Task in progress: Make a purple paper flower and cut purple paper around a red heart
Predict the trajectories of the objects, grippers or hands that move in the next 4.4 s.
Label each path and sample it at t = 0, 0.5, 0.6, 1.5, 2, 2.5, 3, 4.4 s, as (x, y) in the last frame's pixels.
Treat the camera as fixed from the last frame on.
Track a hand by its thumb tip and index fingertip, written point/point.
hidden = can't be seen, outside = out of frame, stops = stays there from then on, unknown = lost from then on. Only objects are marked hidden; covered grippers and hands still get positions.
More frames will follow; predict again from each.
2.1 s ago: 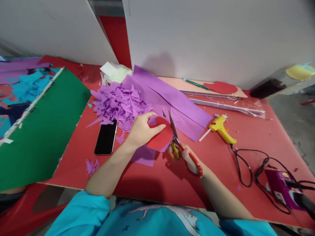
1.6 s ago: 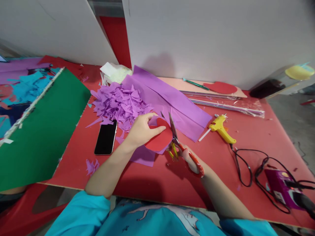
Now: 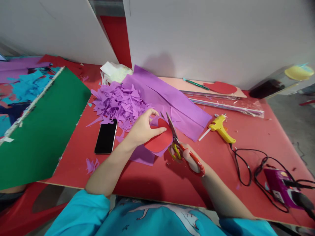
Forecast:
scissors with red and yellow handles: (176, 140) (175, 140) (175, 140) (176, 141) (183, 132) (196, 136) (192, 134) (177, 140)
red paper heart template: (160, 138) (160, 139) (160, 139) (159, 139) (158, 138) (163, 148) (163, 147) (159, 137)
small purple paper piece: (160, 153) (158, 154) (158, 154) (157, 155) (156, 153) (155, 160) (167, 135) (158, 152)
left hand: (164, 128)/(158, 118) (163, 130)/(162, 116) (163, 130)/(162, 115) (164, 131)/(164, 114) (163, 129)/(162, 110) (172, 143)/(176, 123) (172, 139)/(167, 140) (164, 124)/(159, 127)
right hand: (188, 150)/(177, 157) (187, 150)/(169, 152) (186, 150)/(170, 153) (187, 149)/(178, 158) (182, 137)/(175, 142) (173, 139)/(182, 140) (171, 139)/(181, 138) (184, 146)/(176, 154)

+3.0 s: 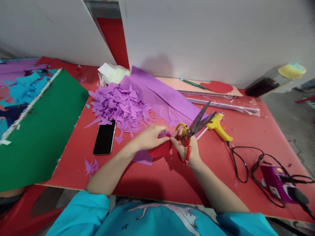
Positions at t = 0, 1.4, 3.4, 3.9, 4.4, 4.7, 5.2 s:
scissors with red and yellow handles: (190, 133) (175, 139) (175, 140) (175, 140) (175, 141) (175, 141) (182, 132)
red paper heart template: (161, 147) (157, 137) (158, 142) stops
small purple paper piece: (164, 134) (156, 151) (157, 158) stops
left hand: (170, 138)/(165, 140) (161, 124)/(157, 126) (166, 130)/(164, 131) (165, 130)/(165, 130) (165, 131)/(165, 131) (165, 131)/(162, 132) (166, 132)/(158, 133)
right hand: (169, 138)/(179, 137) (181, 144)/(174, 153) (184, 147)/(178, 155) (182, 147)/(181, 155) (181, 145)/(183, 157) (180, 146)/(183, 157) (180, 138)/(181, 150)

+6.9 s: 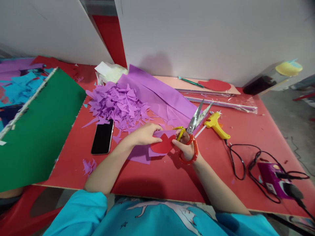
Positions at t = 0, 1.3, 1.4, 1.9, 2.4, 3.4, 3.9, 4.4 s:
scissors with red and yellow handles: (190, 130) (191, 132) (188, 133) (190, 134) (190, 134) (192, 136) (194, 137) (196, 136)
red paper heart template: (163, 144) (169, 135) (168, 137) (168, 138) (168, 138) (169, 139) stops
small purple paper piece: (154, 153) (161, 141) (159, 143) (162, 144) (164, 145) (166, 145) stops
left hand: (161, 140)/(159, 139) (169, 129)/(167, 124) (169, 132)/(169, 125) (167, 130)/(170, 130) (167, 131)/(168, 130) (168, 131)/(169, 132) stops
right hand: (172, 140)/(176, 136) (177, 137)/(179, 137) (176, 139)/(178, 140) (174, 138)/(177, 138) (176, 137)/(177, 138) (175, 137)/(177, 135) (178, 136)/(180, 139) (178, 136)/(181, 138)

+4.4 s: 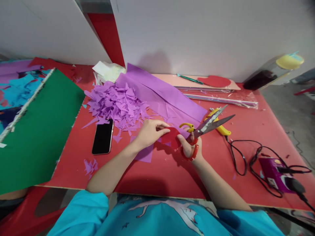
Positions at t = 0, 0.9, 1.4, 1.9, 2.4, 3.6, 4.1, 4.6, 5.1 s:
scissors with red and yellow handles: (196, 133) (200, 133) (200, 133) (197, 135) (197, 135) (176, 135) (176, 135) (177, 135) (179, 135)
red paper heart template: (171, 137) (172, 138) (172, 138) (171, 138) (170, 139) (157, 121) (160, 121) (162, 121) (164, 121)
small purple paper piece: (168, 144) (170, 143) (170, 143) (177, 133) (169, 146) (157, 132) (160, 132) (161, 132) (163, 132)
left hand: (169, 131)/(172, 130) (170, 133)/(173, 131) (170, 132)/(172, 132) (169, 134)/(170, 134) (170, 132)/(173, 135) (151, 113)/(153, 110) (154, 114)/(156, 111) (154, 114)/(156, 111) (156, 114)/(157, 112)
right hand: (178, 134)/(181, 135) (180, 133)/(183, 136) (179, 133)/(183, 136) (177, 134)/(183, 137) (177, 134)/(183, 137) (181, 143)/(168, 144) (183, 143)/(168, 145) (186, 142)/(173, 150) (188, 141)/(179, 150)

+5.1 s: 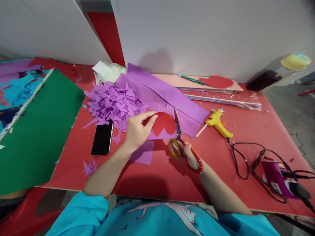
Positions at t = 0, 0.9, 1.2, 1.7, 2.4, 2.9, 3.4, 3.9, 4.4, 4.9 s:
red paper heart template: (164, 123) (167, 126) (168, 126) (166, 125) (162, 127) (162, 129) (162, 127) (162, 127) (161, 128) (158, 129)
small purple paper piece: (163, 134) (167, 137) (168, 137) (165, 137) (161, 139) (161, 140) (160, 139) (160, 139) (159, 140) (156, 142)
right hand: (188, 144)/(179, 152) (189, 143)/(171, 148) (191, 143)/(172, 149) (187, 143)/(176, 150) (188, 146)/(173, 152) (188, 147)/(169, 151) (188, 147)/(172, 152) (189, 147)/(179, 154) (189, 146)/(180, 154) (189, 148)/(171, 154)

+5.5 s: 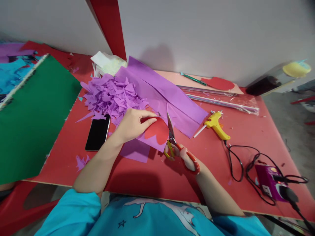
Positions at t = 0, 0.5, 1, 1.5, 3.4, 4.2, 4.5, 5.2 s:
red paper heart template: (157, 130) (157, 130) (156, 130) (156, 132) (157, 133) (158, 136) stops
left hand: (155, 119)/(159, 117) (155, 119)/(158, 116) (154, 120)/(156, 107) (155, 122)/(158, 109) (156, 122)/(155, 122) (158, 124)/(157, 124) stops

